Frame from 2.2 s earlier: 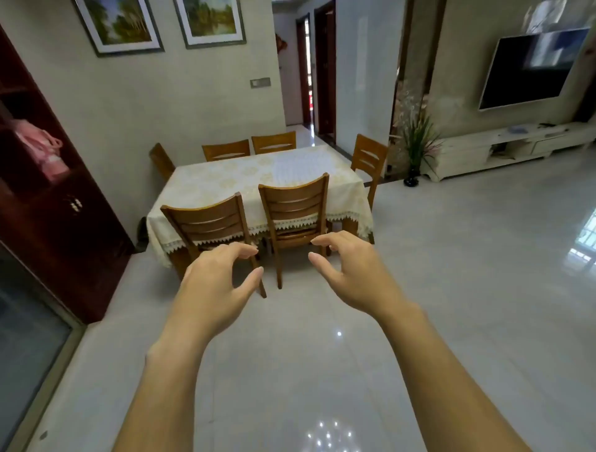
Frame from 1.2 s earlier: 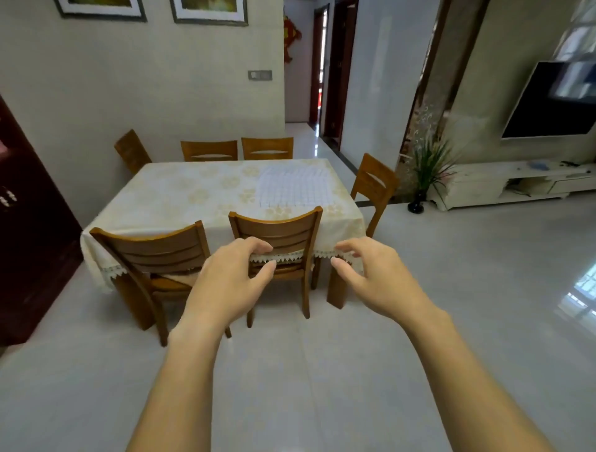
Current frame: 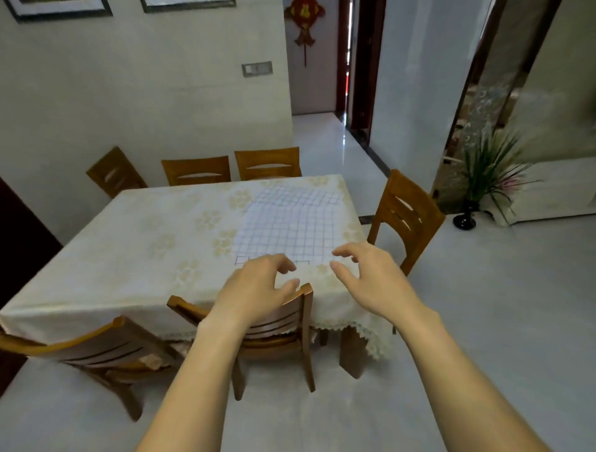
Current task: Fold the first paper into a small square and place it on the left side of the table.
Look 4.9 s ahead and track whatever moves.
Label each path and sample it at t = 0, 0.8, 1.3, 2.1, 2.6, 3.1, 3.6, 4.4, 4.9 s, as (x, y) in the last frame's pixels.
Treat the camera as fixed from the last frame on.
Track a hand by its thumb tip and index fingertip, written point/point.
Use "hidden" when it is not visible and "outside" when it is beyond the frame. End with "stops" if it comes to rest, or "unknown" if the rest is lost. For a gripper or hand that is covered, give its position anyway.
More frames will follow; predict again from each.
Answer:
white grid-patterned paper sheet: (288, 231) (288, 231) (288, 231) (288, 231) (292, 233) (293, 238) (298, 238) (301, 237) (303, 241)
left hand: (299, 278)/(297, 268) (319, 189)/(313, 186) (321, 179)/(312, 179) (304, 197)/(294, 197) (301, 229)/(279, 221) (299, 229)/(277, 229) (289, 226)/(284, 224) (297, 225)/(282, 222) (311, 238)/(291, 218)
right hand: (331, 260)/(331, 247) (344, 183)/(342, 180) (340, 177)/(334, 176) (319, 186)/(314, 182) (306, 219)/(302, 206) (305, 233)/(300, 219) (304, 225)/(300, 208) (305, 222)/(303, 214) (333, 215)/(342, 214)

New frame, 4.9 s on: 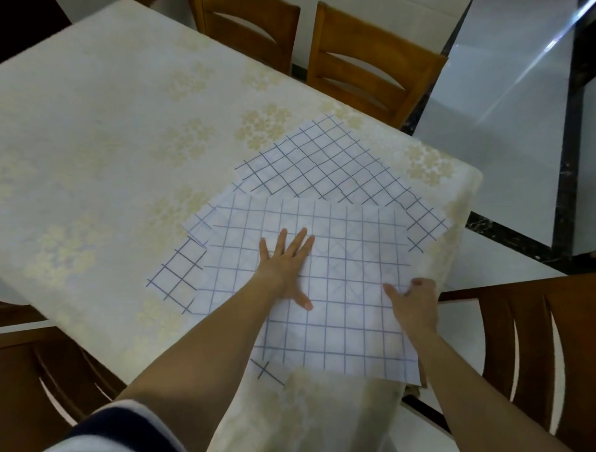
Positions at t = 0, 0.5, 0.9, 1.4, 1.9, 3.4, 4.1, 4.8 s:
white grid-patterned paper sheet: (307, 280) (310, 280) (312, 281) (305, 281) (252, 284) (255, 275) (262, 277) (288, 309)
left hand: (309, 308)/(308, 235) (302, 307)/(301, 231) (304, 310)/(304, 229) (304, 303)/(303, 228) (235, 235)/(259, 234) (303, 364)/(297, 276) (289, 271)/(312, 263) (287, 233)/(281, 228)
right hand: (385, 284)/(409, 286) (393, 270)/(403, 283) (411, 261)/(408, 259) (372, 240)/(381, 215) (243, 235)/(258, 202) (306, 235)/(318, 204) (298, 292)/(312, 288) (337, 276)/(347, 289)

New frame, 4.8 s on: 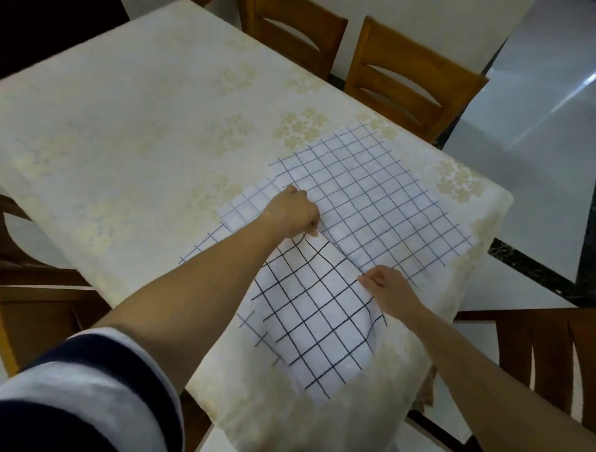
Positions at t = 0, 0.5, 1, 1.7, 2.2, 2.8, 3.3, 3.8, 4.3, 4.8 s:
white grid-patterned paper sheet: (307, 303) (323, 285) (322, 278) (322, 280) (328, 280) (324, 281) (324, 281) (322, 279) (314, 279) (280, 281)
left hand: (317, 230)/(310, 225) (274, 227)/(267, 230) (317, 253)/(311, 228) (312, 274)/(307, 248) (310, 273)/(301, 233) (315, 311)/(308, 234) (316, 313)/(312, 235) (312, 306)/(311, 234) (319, 316)/(315, 239) (273, 233)/(286, 251)
right hand: (360, 277)/(369, 291) (390, 240)/(394, 249) (323, 259)/(323, 230) (331, 281)/(337, 255) (378, 268)/(402, 245) (386, 281)/(390, 285) (395, 274)/(399, 295) (380, 252)/(379, 267) (356, 251)/(354, 258) (273, 265)/(275, 239)

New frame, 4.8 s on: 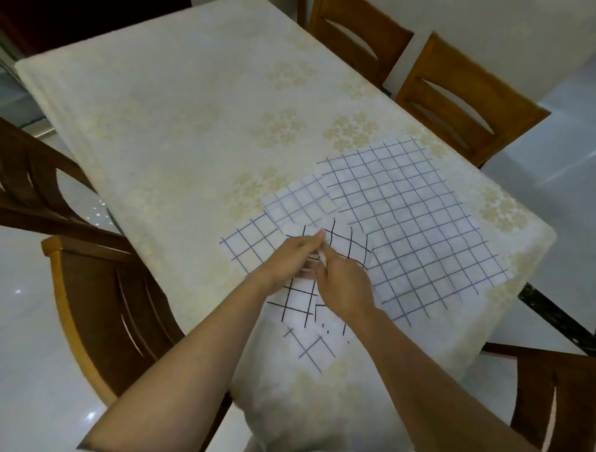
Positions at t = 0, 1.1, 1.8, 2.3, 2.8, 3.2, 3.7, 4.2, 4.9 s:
white grid-patterned paper sheet: (321, 278) (307, 274) (311, 274) (313, 275) (316, 277) (347, 294) (356, 298) stops
left hand: (324, 230)/(331, 250) (281, 261)/(277, 235) (348, 319)/(347, 284) (358, 346)/(353, 279) (342, 278)/(356, 268) (351, 251)/(342, 250) (328, 251)/(326, 255) (341, 283)/(339, 255) (352, 297)/(350, 256)
right hand: (317, 261)/(321, 236) (293, 289)/(307, 249) (353, 259)/(354, 236) (348, 265)/(355, 226) (340, 289)/(349, 301) (375, 264)/(377, 267) (396, 259)/(404, 254) (363, 288)/(377, 263) (366, 283)/(386, 256)

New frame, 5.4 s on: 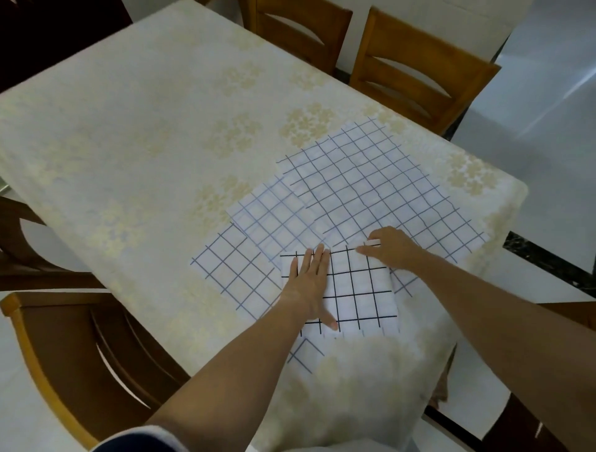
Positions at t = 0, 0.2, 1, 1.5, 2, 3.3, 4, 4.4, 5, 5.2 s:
white grid-patterned paper sheet: (339, 292) (338, 292) (333, 292) (305, 297) (307, 291) (311, 303) (327, 280) (322, 280) stops
left hand: (335, 326)/(324, 249) (335, 327)/(323, 247) (340, 326)/(322, 247) (298, 249)/(308, 262) (285, 263)/(278, 279) (328, 263)/(324, 241) (289, 254)/(285, 246) (313, 278)/(309, 252) (307, 283)/(303, 255) (291, 288)/(288, 259)
right hand: (356, 248)/(374, 254) (358, 273)/(370, 279) (367, 274)/(371, 295) (313, 277)/(323, 289) (303, 286)/(304, 287) (326, 291)/(337, 288) (365, 253)/(373, 238) (326, 283)/(336, 256) (326, 280)/(333, 252) (341, 280)/(350, 252)

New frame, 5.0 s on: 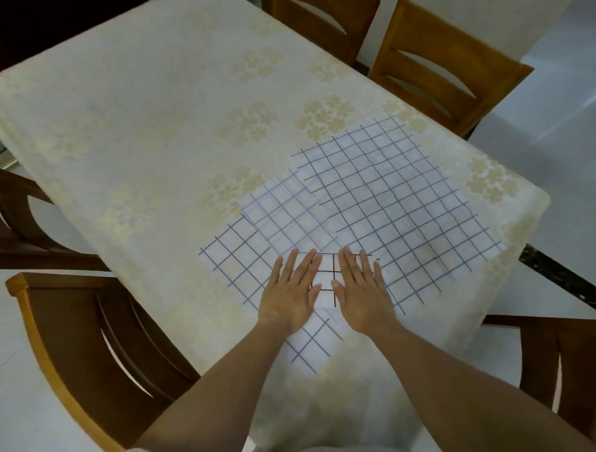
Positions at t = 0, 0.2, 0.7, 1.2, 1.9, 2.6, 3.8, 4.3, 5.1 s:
white grid-patterned paper sheet: (332, 281) (331, 280) (337, 285) (346, 290) (364, 411) outside outside outside outside
left hand: (316, 283)/(314, 254) (300, 286)/(298, 256) (321, 267)/(311, 250) (324, 254)/(323, 264) (312, 373)/(332, 377) outside outside outside outside
right hand: (336, 280)/(345, 252) (351, 282)/(362, 253) (350, 267)/(358, 256) (381, 282)/(388, 293) (417, 394)/(411, 383) outside outside outside outside

